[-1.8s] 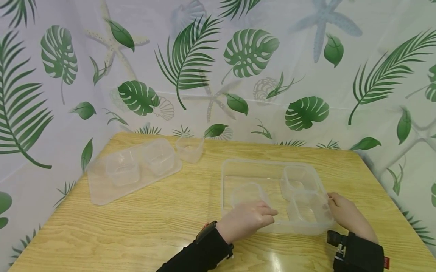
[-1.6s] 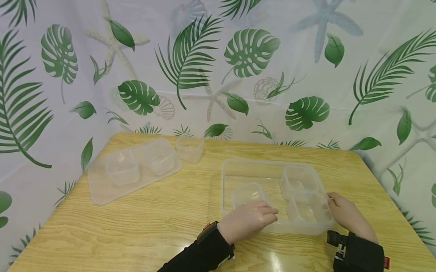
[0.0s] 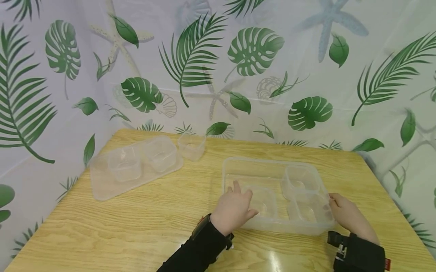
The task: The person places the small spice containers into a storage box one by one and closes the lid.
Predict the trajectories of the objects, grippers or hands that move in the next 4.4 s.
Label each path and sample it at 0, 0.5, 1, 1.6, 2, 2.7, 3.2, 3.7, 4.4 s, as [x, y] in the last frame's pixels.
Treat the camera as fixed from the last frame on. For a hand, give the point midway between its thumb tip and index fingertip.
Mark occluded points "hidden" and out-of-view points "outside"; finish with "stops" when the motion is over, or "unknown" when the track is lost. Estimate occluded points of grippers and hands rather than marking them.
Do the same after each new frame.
small clear plastic spice container: [260, 203] [261, 203] [271, 205] [278, 205] stops
left hand: [257, 198] [262, 207] [267, 219] [272, 220] [272, 221] [267, 205] [244, 178] [214, 164] [179, 158]

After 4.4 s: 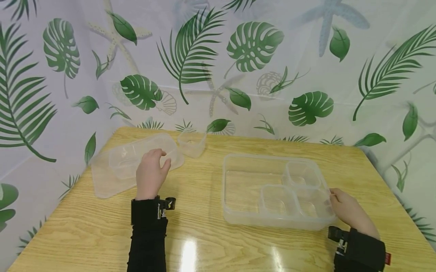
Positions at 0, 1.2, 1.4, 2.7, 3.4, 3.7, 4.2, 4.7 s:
small clear plastic spice container: [125, 162] [125, 162] [125, 162] [126, 161] [126, 160] [128, 156] [132, 149] [163, 143]
left hand: [180, 155] [156, 162] [156, 163] [154, 164] [153, 161] [155, 157] [159, 152] [186, 153]

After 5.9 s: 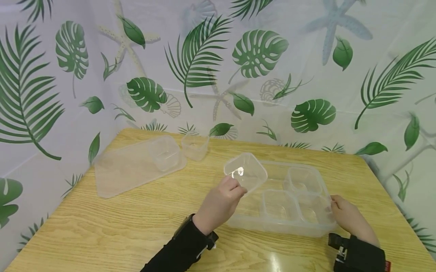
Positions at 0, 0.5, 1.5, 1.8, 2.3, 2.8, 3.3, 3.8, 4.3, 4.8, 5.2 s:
small clear plastic spice container: [246, 173] [247, 183] [245, 189] [245, 189] [244, 188] [243, 185] [244, 178] [250, 177] [261, 176] [269, 177] [272, 175]
left hand: [249, 189] [251, 194] [248, 198] [247, 199] [246, 198] [244, 190] [246, 180] [247, 181] [258, 181] [264, 185] [266, 187]

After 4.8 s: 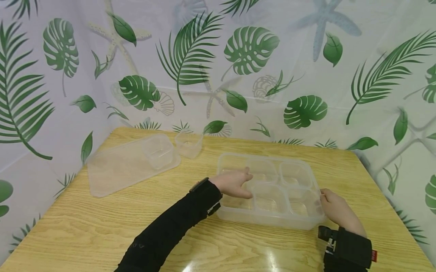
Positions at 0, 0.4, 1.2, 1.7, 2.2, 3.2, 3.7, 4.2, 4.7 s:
left hand: [257, 181] [259, 183] [254, 175] [227, 158] [212, 158] [168, 154] [150, 158] [152, 162] [163, 159]

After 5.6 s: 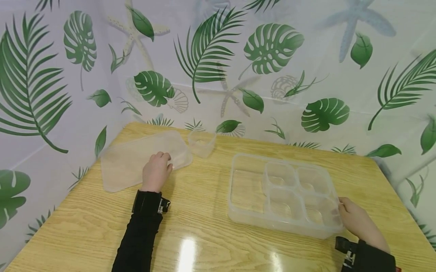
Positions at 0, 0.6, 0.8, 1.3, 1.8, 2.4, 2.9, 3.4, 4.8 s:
small clear plastic spice container: [172, 149] [171, 149] [175, 149] [204, 147] [238, 165] [250, 191] [250, 195] [249, 196] [248, 199]
left hand: [182, 160] [183, 160] [186, 157] [207, 158] [233, 177] [245, 197] [245, 202] [245, 203] [246, 206]

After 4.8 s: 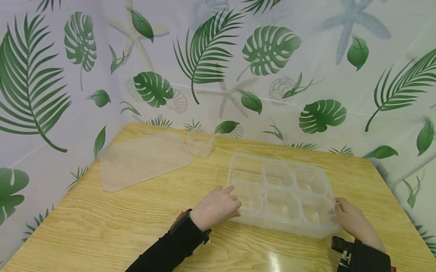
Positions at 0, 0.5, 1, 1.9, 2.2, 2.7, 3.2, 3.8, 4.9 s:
left hand: [243, 206] [243, 198] [229, 169] [205, 149] [199, 151] [199, 158] unknown

